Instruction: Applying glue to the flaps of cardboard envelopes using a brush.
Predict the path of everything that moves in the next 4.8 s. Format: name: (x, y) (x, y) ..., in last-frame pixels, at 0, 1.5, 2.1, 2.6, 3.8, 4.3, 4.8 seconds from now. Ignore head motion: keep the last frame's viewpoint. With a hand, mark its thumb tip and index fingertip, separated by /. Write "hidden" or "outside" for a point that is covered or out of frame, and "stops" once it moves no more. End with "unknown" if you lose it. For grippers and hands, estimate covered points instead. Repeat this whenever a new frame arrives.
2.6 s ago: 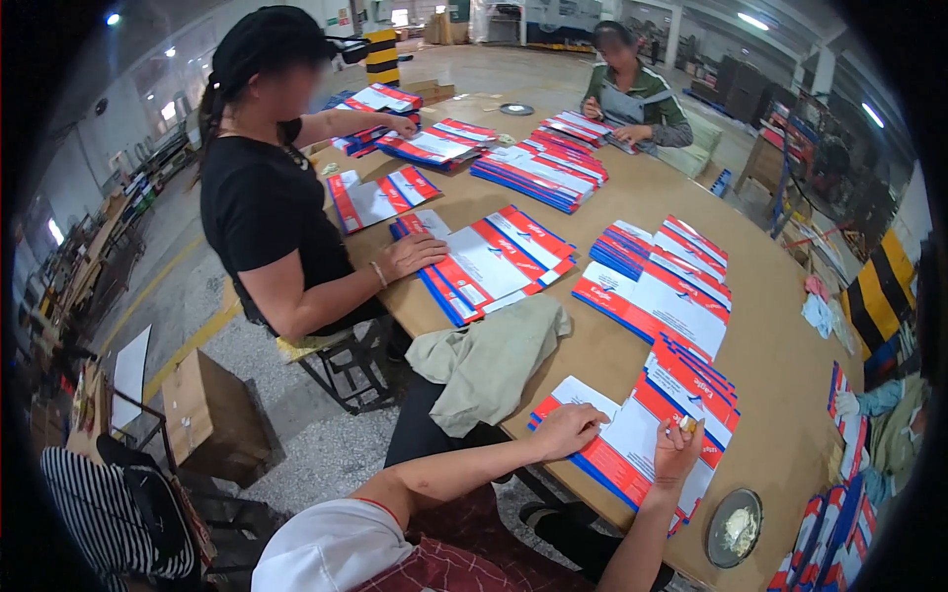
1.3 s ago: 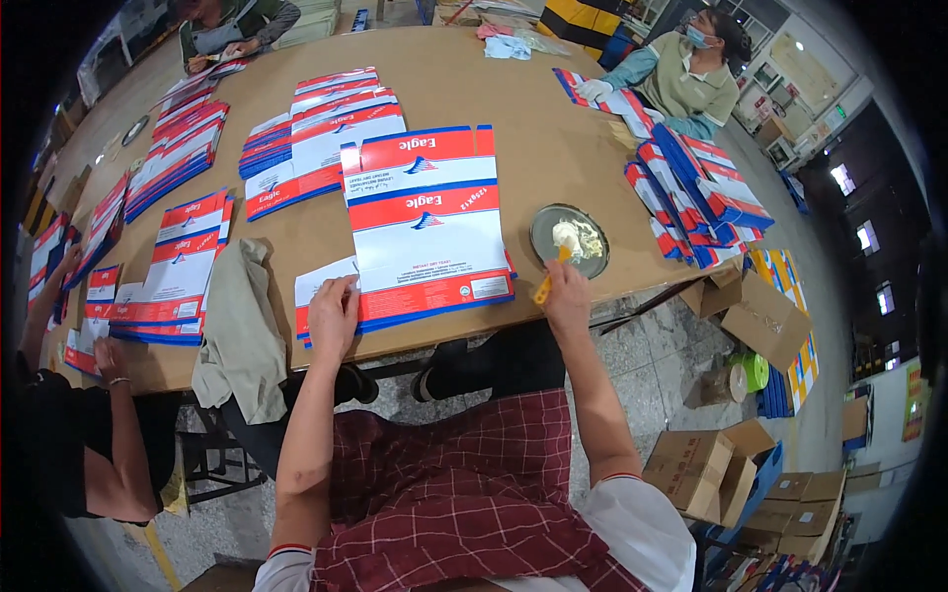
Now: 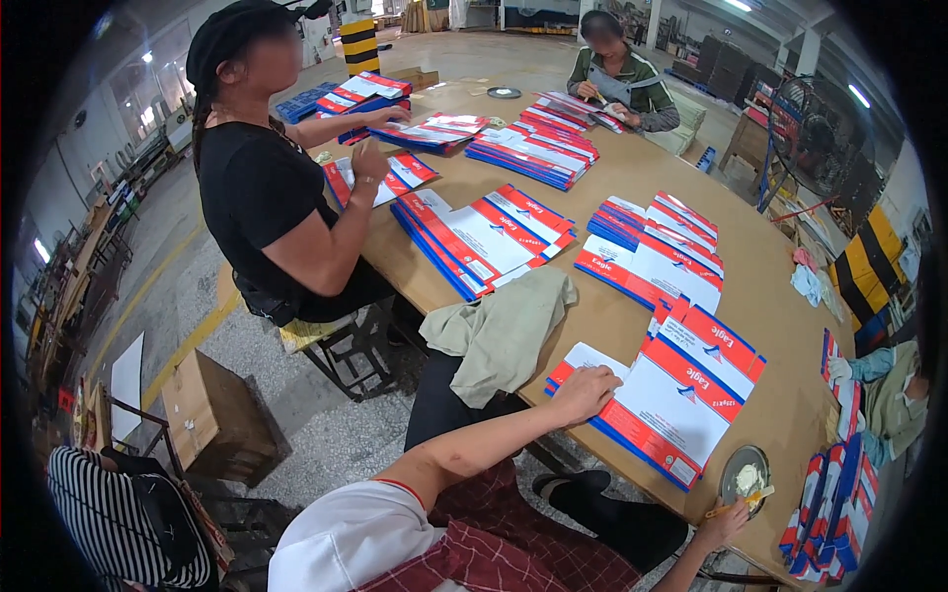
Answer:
yellow-handled glue brush: (738, 503) (737, 485) (746, 479) (731, 489) stops
stack of red, white and blue cardboard blanks: (674, 397) (674, 397) (674, 397) (677, 397) (719, 385) (717, 380) (714, 365)
left hand: (611, 394)/(617, 384) (602, 383)/(609, 373) (605, 388)/(613, 376) (609, 393)/(617, 382) (602, 365)/(596, 317) (603, 358)/(593, 320) (603, 354)/(593, 319)
right hand: (720, 503)/(741, 499) (719, 492)/(728, 487) (723, 480)/(733, 468) (716, 426)/(721, 424) (708, 431)/(726, 414) (697, 428)/(718, 414) (694, 427)/(717, 413)

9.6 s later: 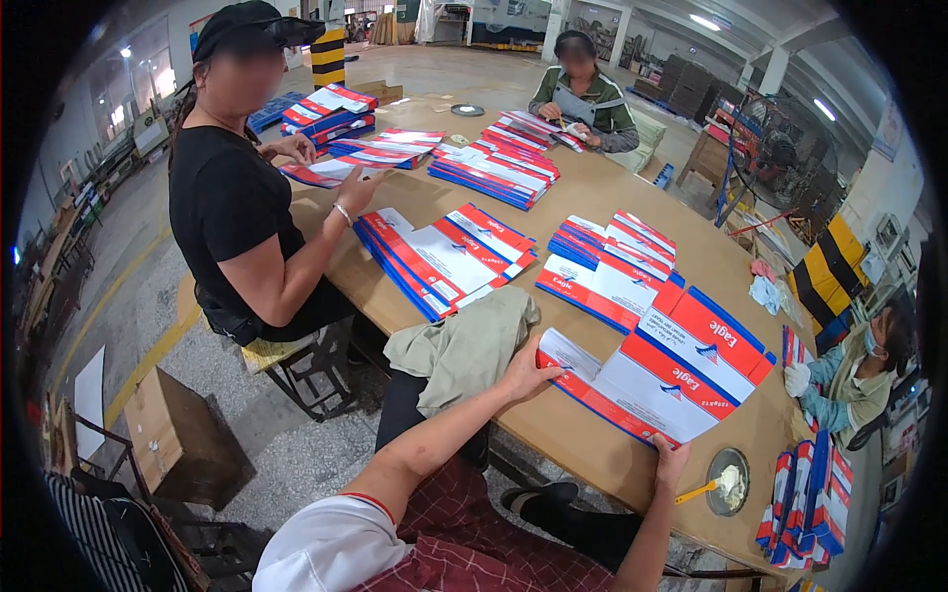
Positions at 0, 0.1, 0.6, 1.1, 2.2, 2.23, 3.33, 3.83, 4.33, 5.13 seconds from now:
stack of red, white and blue cardboard blanks: (671, 376) (671, 377) (650, 375) (647, 394) (522, 420) stops
small batch of red, white and blue cardboard blanks: (607, 289) (607, 289) (607, 289) (607, 289) (682, 363) (674, 365) (641, 423) (613, 410) (618, 418) (633, 421)
single red, white and blue cardboard blank: hidden hidden hidden hidden (674, 307) (673, 310) (610, 332) (623, 271) (652, 256) (695, 226)
left hand: (562, 371)/(550, 336) (562, 371)/(550, 337) (561, 375)/(547, 334) (585, 347)/(589, 302) (611, 361)/(637, 345) (613, 385)/(639, 369) (577, 463)/(593, 451) (586, 464)/(605, 448) stops
right hand: (657, 434)/(680, 419) (656, 435)/(680, 418) (666, 435)/(675, 425) (656, 452)/(662, 450) (659, 449)/(669, 442) (664, 451)/(673, 444) (553, 364)/(576, 331) (610, 324)/(613, 287) (684, 293)/(690, 276) (729, 246)/(746, 225)

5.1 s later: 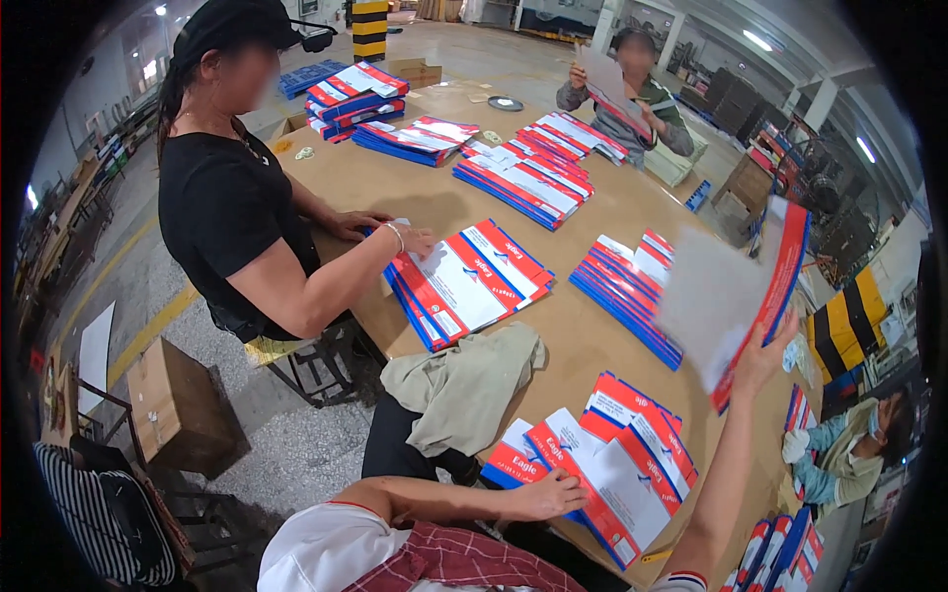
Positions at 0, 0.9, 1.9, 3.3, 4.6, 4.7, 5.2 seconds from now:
stack of red, white and blue cardboard blanks: (512, 459) (512, 459) (610, 480) (619, 457) stops
small batch of red, white and blue cardboard blanks: (622, 482) (615, 481) (626, 454) hidden hidden hidden hidden
single red, white and blue cardboard blank: (733, 296) (656, 302) stops
left hand: (564, 509)/(587, 498) (563, 514)/(586, 502) (563, 505)/(585, 494) (539, 429)/(532, 401) (563, 462)/(569, 436) (561, 463)/(568, 438) (564, 445)/(572, 427)
right hand: (763, 325)/(787, 307) (657, 479)/(672, 465) (658, 492)/(666, 472) (620, 519)/(640, 504) (635, 501)/(642, 490) (633, 500)/(641, 491) (638, 495)/(651, 485)

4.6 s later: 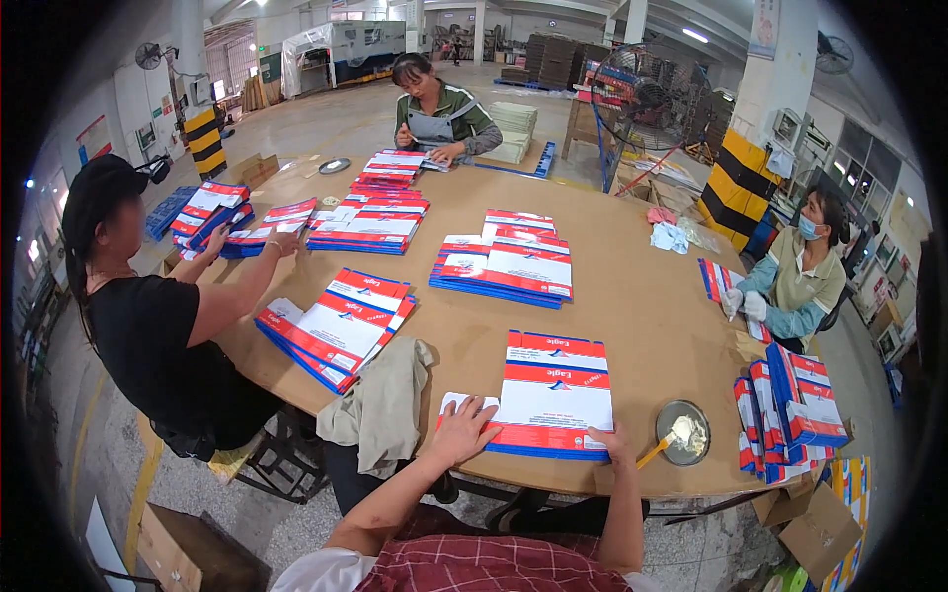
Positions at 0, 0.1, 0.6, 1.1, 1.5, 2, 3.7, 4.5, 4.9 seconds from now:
yellow-handled glue brush: (653, 451) (653, 451) (653, 451) (653, 451) (648, 458) (660, 462) (532, 421) stops
left hand: (498, 430)/(492, 407) (497, 432)/(491, 409) (491, 416)/(491, 399) (465, 410)/(464, 399) (473, 410)/(473, 392) (469, 415)/(478, 389) (470, 430)/(480, 424) stops
right hand: (590, 430)/(594, 419) (589, 431)/(595, 420) (592, 425)/(602, 412) (601, 428)/(615, 417) (654, 469)/(657, 453) (655, 466)/(657, 454) (526, 420)/(528, 423) stops

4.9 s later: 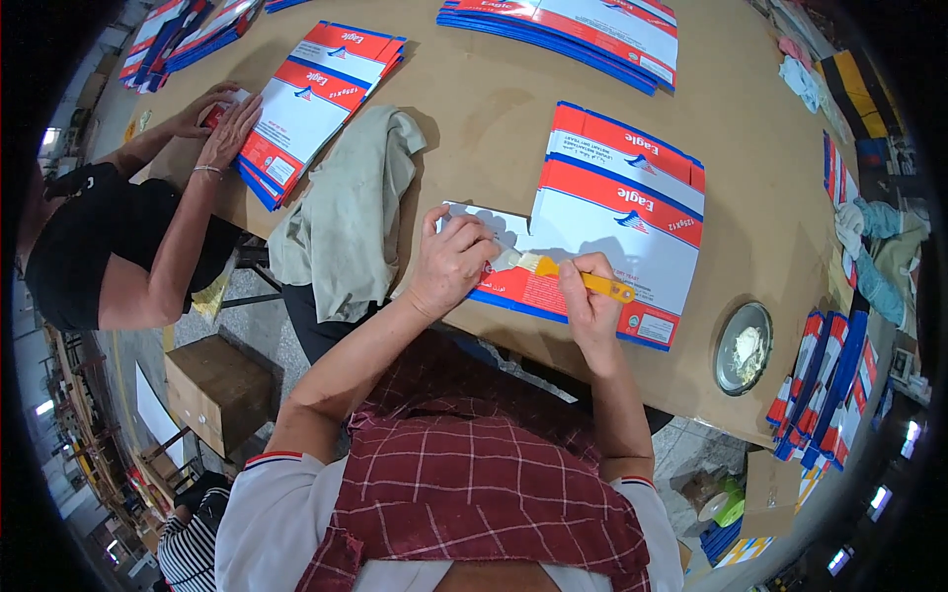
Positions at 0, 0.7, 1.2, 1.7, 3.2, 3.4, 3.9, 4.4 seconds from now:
yellow-handled glue brush: (570, 275) (558, 247) (561, 249) (569, 247) (581, 234) (580, 235) (585, 234) (577, 232)
right hand: (561, 265)/(566, 274) (542, 233)/(555, 248) (541, 235)/(557, 254) (551, 233)/(563, 252) (592, 213)/(576, 236) (586, 213)/(573, 235) (590, 214)/(584, 234) (575, 215)/(573, 234)

